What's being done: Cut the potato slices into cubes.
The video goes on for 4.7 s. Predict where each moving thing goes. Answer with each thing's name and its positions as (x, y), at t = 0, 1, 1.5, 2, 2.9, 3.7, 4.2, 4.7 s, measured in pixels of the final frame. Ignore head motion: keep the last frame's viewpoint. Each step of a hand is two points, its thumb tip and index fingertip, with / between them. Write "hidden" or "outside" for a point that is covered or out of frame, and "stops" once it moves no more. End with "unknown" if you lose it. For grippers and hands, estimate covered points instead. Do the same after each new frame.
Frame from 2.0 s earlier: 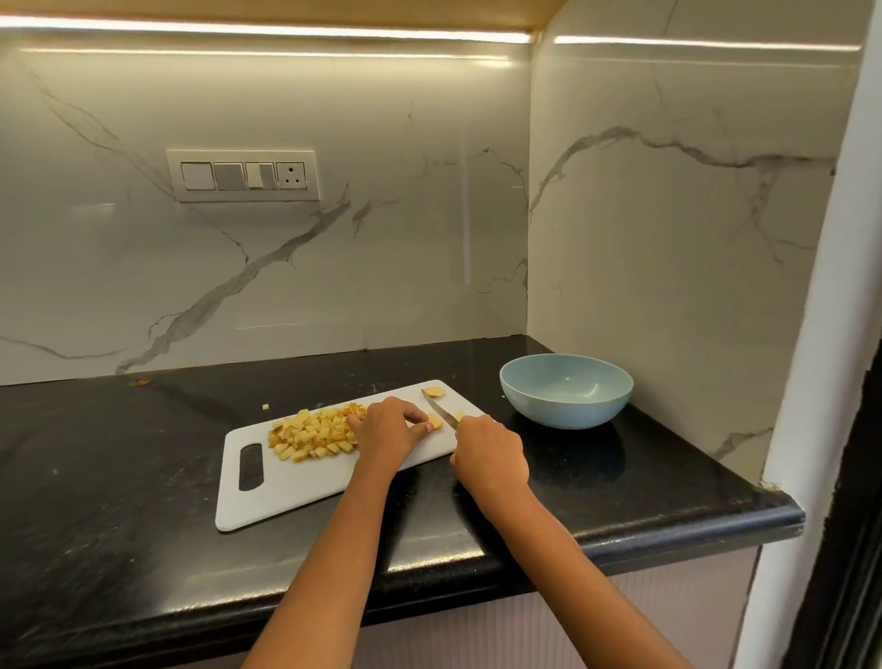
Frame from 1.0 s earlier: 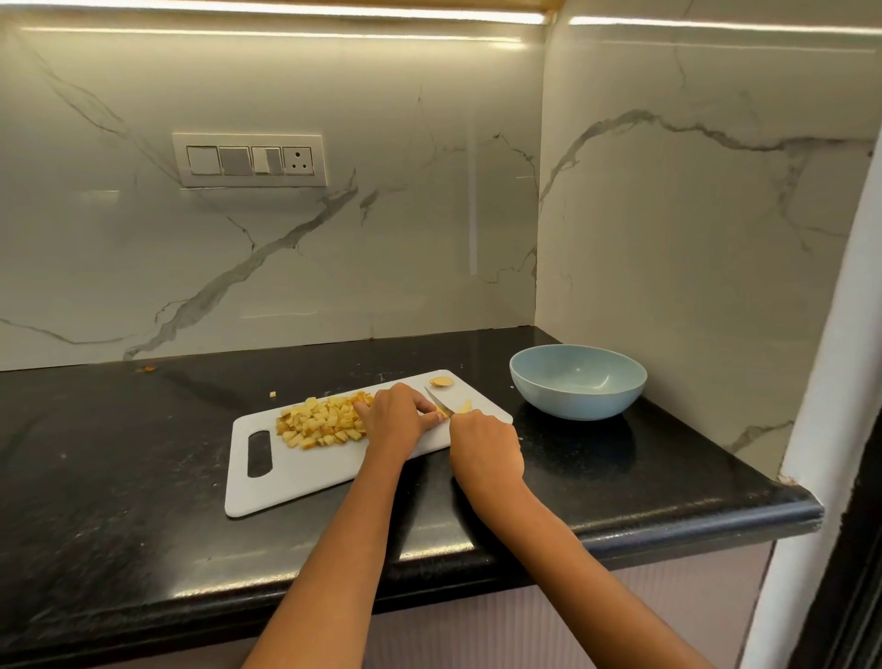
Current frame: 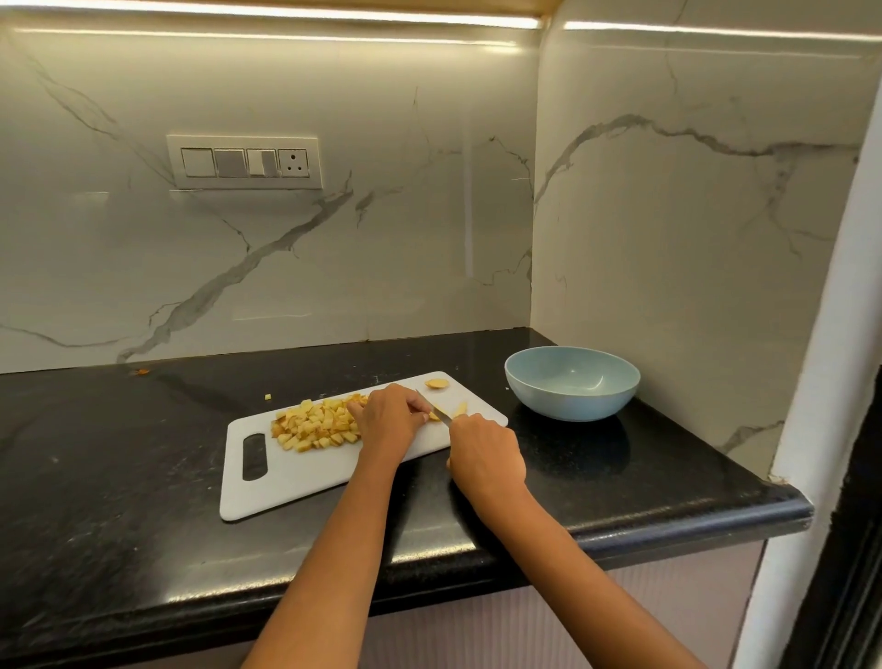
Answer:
small knife with red handle: (445, 418) (465, 396) (463, 389) (467, 373) (449, 382) (461, 412) stops
left hand: (423, 403)/(427, 404) (418, 405)/(426, 397) (418, 405)/(442, 391) (417, 405)/(446, 390) (415, 406)/(448, 389) (436, 416)/(429, 396) (435, 414)/(428, 397) (438, 412)/(433, 403)
right hand: (459, 432)/(458, 425) (478, 416)/(479, 414) (468, 411)/(475, 407) (468, 400)/(475, 394) (451, 409)/(456, 407) (476, 421)/(476, 414) (468, 428)/(471, 415) (462, 435)/(469, 423)

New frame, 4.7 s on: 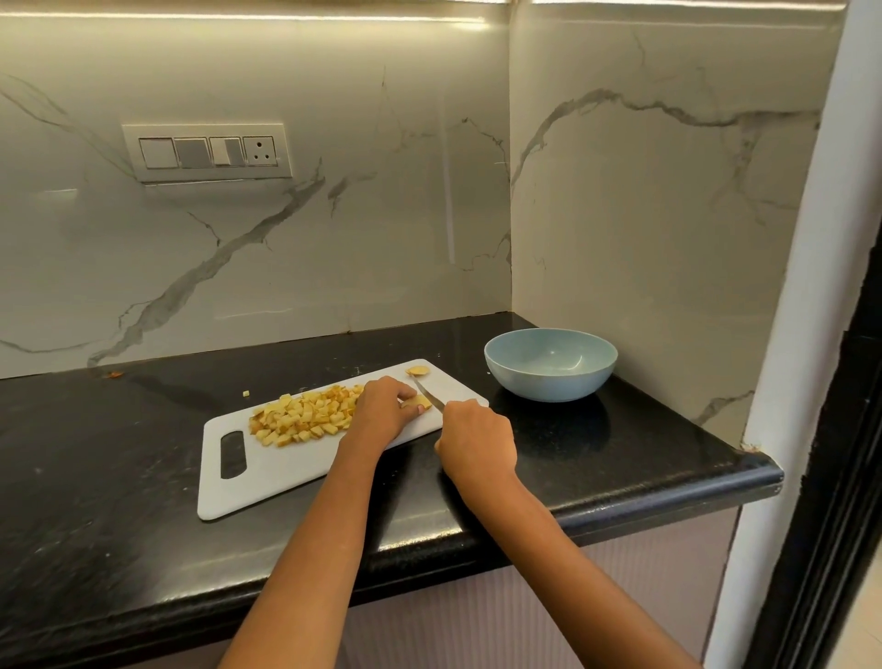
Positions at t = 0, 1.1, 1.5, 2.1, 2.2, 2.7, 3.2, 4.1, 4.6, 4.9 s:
small knife with red handle: (436, 401) (433, 398) (420, 398) (421, 394) (430, 393) (420, 401) (419, 404) (426, 336) (432, 332) (432, 330)
potato slice: (420, 403) (418, 401) (419, 402) (421, 397) (420, 400) (420, 396) (423, 395) (403, 398) (392, 399) (392, 399)
left hand: (418, 399)/(414, 391) (412, 404)/(408, 390) (412, 404)/(416, 407) (411, 400)/(417, 398) (406, 401)/(419, 403) (406, 400)/(405, 393) (408, 400)/(408, 396) (425, 386)/(412, 389) (367, 367)/(381, 364) (388, 378)/(391, 375)
right hand: (442, 421)/(449, 409) (447, 416)/(448, 408) (439, 412)/(434, 410) (440, 406)/(432, 403) (445, 407)/(441, 402) (437, 414)/(437, 406) (441, 410)/(434, 410) (435, 343)/(437, 359) (439, 337)/(438, 351) (440, 335)/(439, 346)

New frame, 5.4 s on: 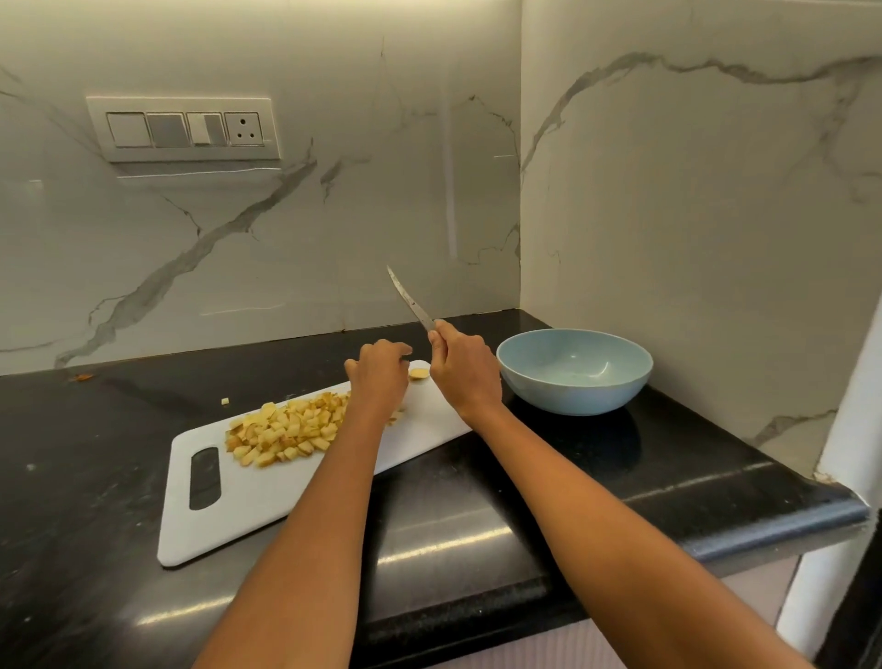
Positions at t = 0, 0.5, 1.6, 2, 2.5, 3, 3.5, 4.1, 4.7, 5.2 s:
small knife with red handle: (423, 317) (430, 304) (457, 400) (451, 416) (444, 421) (457, 412) (445, 422) (454, 404) (466, 398) (458, 419)
potato slice: (419, 372) (419, 372) (439, 420) stops
left hand: (397, 354)/(405, 339) (414, 374)/(425, 359) (434, 417)/(429, 403) (431, 417)/(431, 410) (431, 413)/(431, 407) (419, 411)/(422, 401) (428, 413)/(430, 406) (429, 414)/(431, 409) (425, 410)/(440, 408) (429, 411)/(428, 410)
right hand: (434, 328)/(433, 330) (441, 316)/(440, 320) (474, 409)/(477, 407) (462, 434)/(468, 418) (469, 437)/(463, 434) (472, 433)/(472, 422) (462, 435)/(460, 420) (469, 425)/(471, 415) (476, 417)/(481, 414) (473, 443)/(475, 430)

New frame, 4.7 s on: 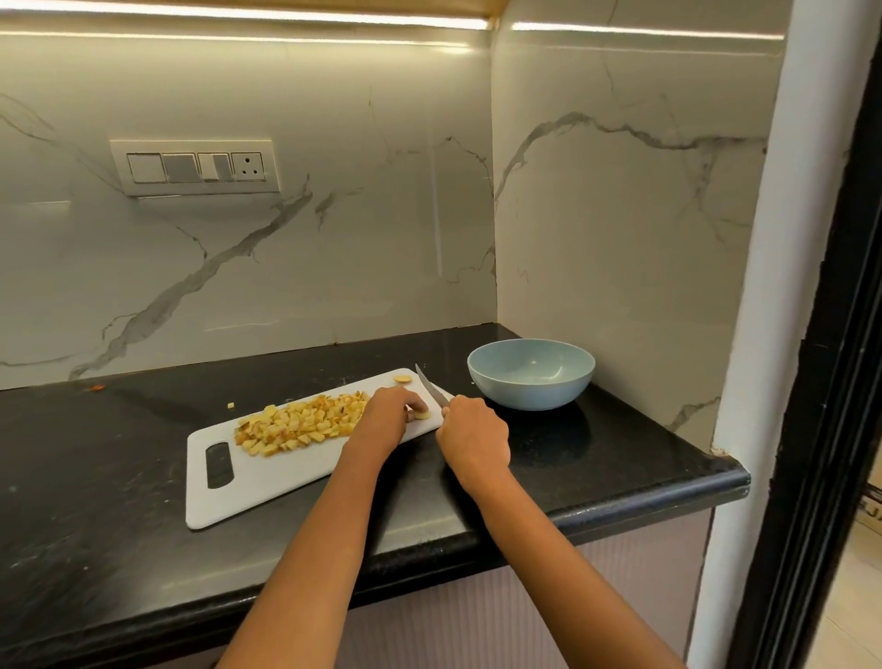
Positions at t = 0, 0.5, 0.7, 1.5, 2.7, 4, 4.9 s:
small knife with red handle: (438, 396) (431, 413) (427, 417) (427, 413) (417, 417) (426, 399) (419, 333)
left hand: (406, 409)/(418, 408) (409, 409)/(408, 409) (406, 412)/(411, 422) (400, 409)/(400, 404) (398, 412)/(400, 409) (399, 381)/(400, 382) (407, 395)/(407, 393)
right hand: (446, 411)/(451, 410) (443, 432)/(445, 422) (443, 431)/(443, 424) (442, 430)/(444, 423) (433, 435)/(435, 426) (438, 408)/(443, 413) (427, 346)/(427, 344)

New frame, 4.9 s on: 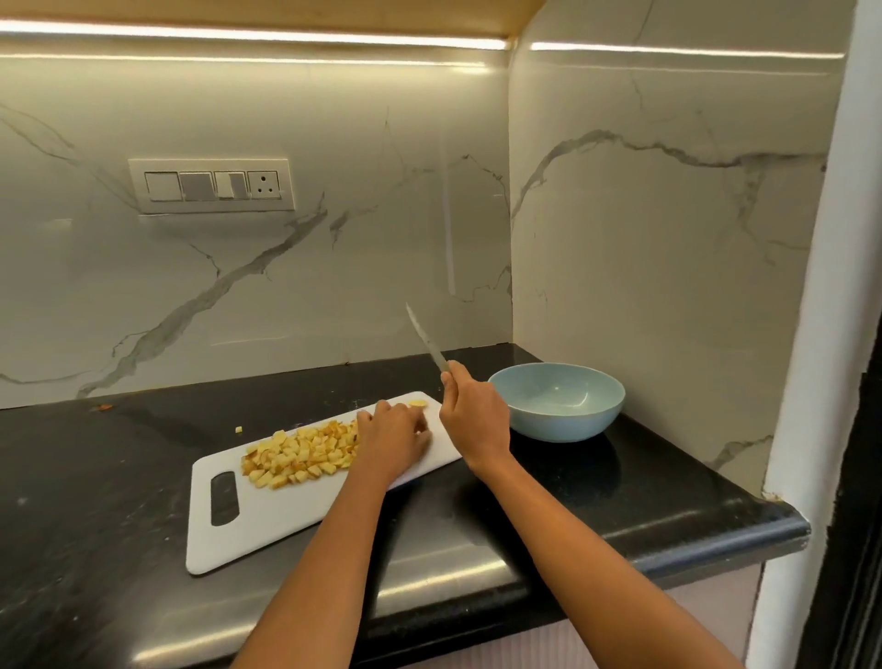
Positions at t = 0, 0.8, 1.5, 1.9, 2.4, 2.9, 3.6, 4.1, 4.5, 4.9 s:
small knife with red handle: (437, 356) (417, 327) (443, 405) (440, 433) (438, 433) (436, 432) (446, 425) (432, 432) (426, 432) (426, 436)
potato slice: (418, 404) (419, 405) (427, 434) stops
left hand: (423, 422)/(422, 419) (414, 401)/(419, 398) (409, 424)/(411, 414) (414, 428)/(419, 423) (422, 431)/(419, 421) (423, 433)/(420, 428) (423, 429)/(420, 422) stops
right hand: (445, 370)/(444, 368) (426, 345)/(429, 332) (453, 412)/(455, 414) (456, 442)/(459, 434) (451, 447)/(451, 432) (453, 441)/(448, 431) (458, 447)/(459, 434) (443, 449)/(444, 435) (446, 445)/(440, 439) (447, 450)/(440, 446)

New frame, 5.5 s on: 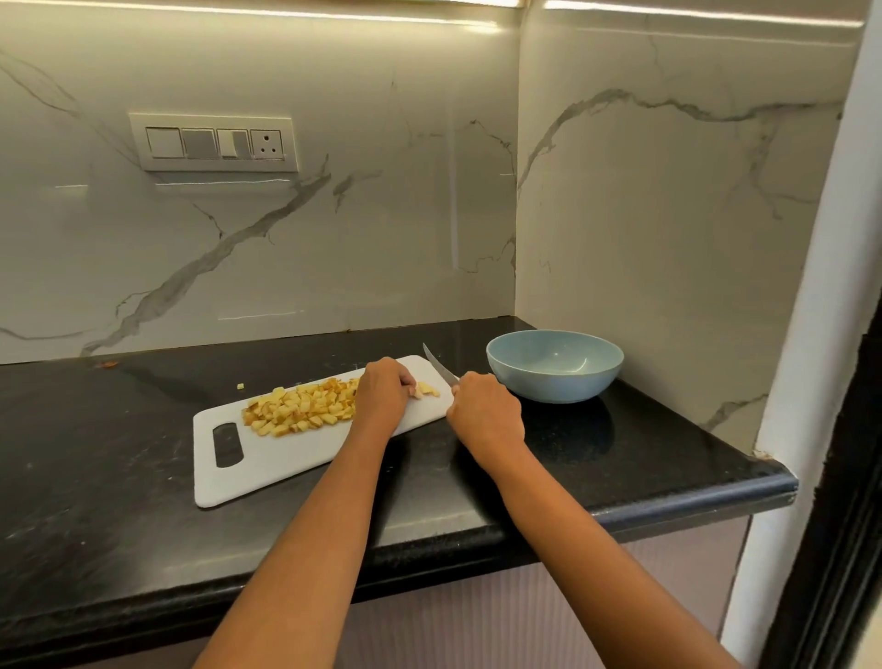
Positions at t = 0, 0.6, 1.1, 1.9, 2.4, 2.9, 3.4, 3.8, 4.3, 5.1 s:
small knife with red handle: (448, 375) (453, 379) (449, 389) (442, 396) (432, 395) (447, 388) (437, 395) (440, 393) (441, 393) (432, 397)
left hand: (408, 385)/(411, 383) (415, 393)/(424, 386) (427, 394)/(426, 384) (424, 395)/(423, 390) (422, 393)/(425, 389) (418, 391)/(421, 387) (421, 396)/(421, 390) (425, 394)/(420, 383) (420, 386)/(417, 380) (418, 390)/(418, 384)
right hand: (457, 393)/(462, 387) (459, 393)/(464, 386) (467, 400)/(461, 392) (451, 411)/(455, 400) (448, 404)/(444, 397) (456, 407)/(458, 396) (447, 412)/(450, 399) (450, 411)/(452, 399) (450, 409)/(452, 398) (447, 407)/(443, 396)

